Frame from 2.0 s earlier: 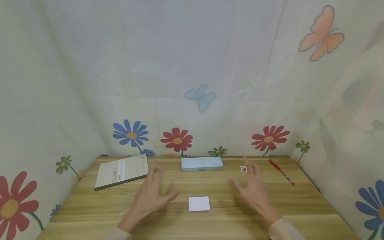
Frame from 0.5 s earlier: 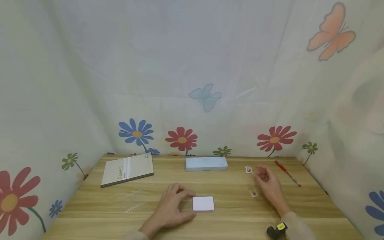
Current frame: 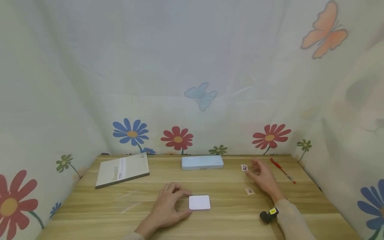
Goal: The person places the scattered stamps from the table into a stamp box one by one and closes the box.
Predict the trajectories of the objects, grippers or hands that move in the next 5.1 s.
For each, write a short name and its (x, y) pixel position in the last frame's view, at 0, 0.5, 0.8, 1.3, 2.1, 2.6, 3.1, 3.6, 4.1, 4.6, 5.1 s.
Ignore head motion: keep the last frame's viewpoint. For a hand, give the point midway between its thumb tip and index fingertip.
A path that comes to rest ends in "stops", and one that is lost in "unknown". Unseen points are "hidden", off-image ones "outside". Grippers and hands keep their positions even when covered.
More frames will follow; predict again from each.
white stamp with red picture: (245, 168) (245, 168) (245, 167) (245, 169) (246, 167) (243, 165) (231, 162) (217, 170) (206, 180) (197, 193) (195, 200)
right hand: (243, 164) (241, 166) (240, 166) (240, 168) (241, 165) (238, 161) (227, 159) (212, 167) (201, 176) (192, 189) (190, 195)

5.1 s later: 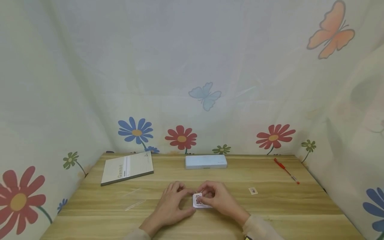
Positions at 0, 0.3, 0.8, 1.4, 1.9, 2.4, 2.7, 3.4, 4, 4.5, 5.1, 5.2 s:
right hand: (194, 194) (194, 194) (194, 196) (197, 191) (212, 170) (239, 164) (248, 170) (252, 177) (249, 181) (246, 186) stops

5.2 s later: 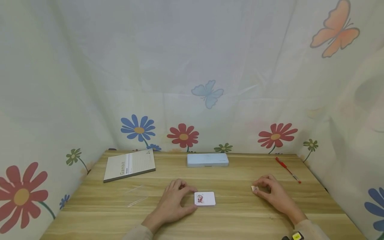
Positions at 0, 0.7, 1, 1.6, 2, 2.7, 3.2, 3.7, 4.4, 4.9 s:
tan stamp: (255, 189) (256, 189) (257, 186) (249, 179) (236, 178) (218, 186) (212, 196) stops
right hand: (247, 185) (249, 185) (250, 183) (242, 176) (229, 175) (213, 183) (207, 192) stops

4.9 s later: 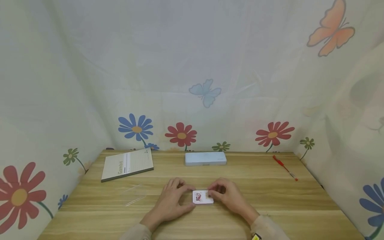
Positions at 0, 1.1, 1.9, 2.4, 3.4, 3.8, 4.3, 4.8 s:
left hand: (192, 194) (192, 195) (192, 195) (187, 186) (139, 174) (133, 187) (133, 192) (133, 194)

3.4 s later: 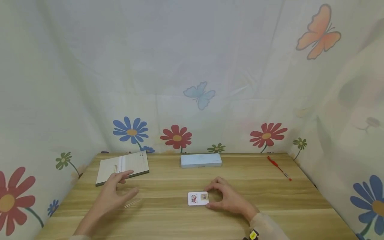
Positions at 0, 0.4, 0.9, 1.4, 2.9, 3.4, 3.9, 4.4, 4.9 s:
clear plastic box lid: (130, 198) (130, 198) (129, 199) (130, 199) (177, 191) (197, 196) stops
left hand: (134, 177) (128, 190) (128, 195) (128, 197) (177, 187) (194, 195) (194, 196) (195, 197) (192, 196)

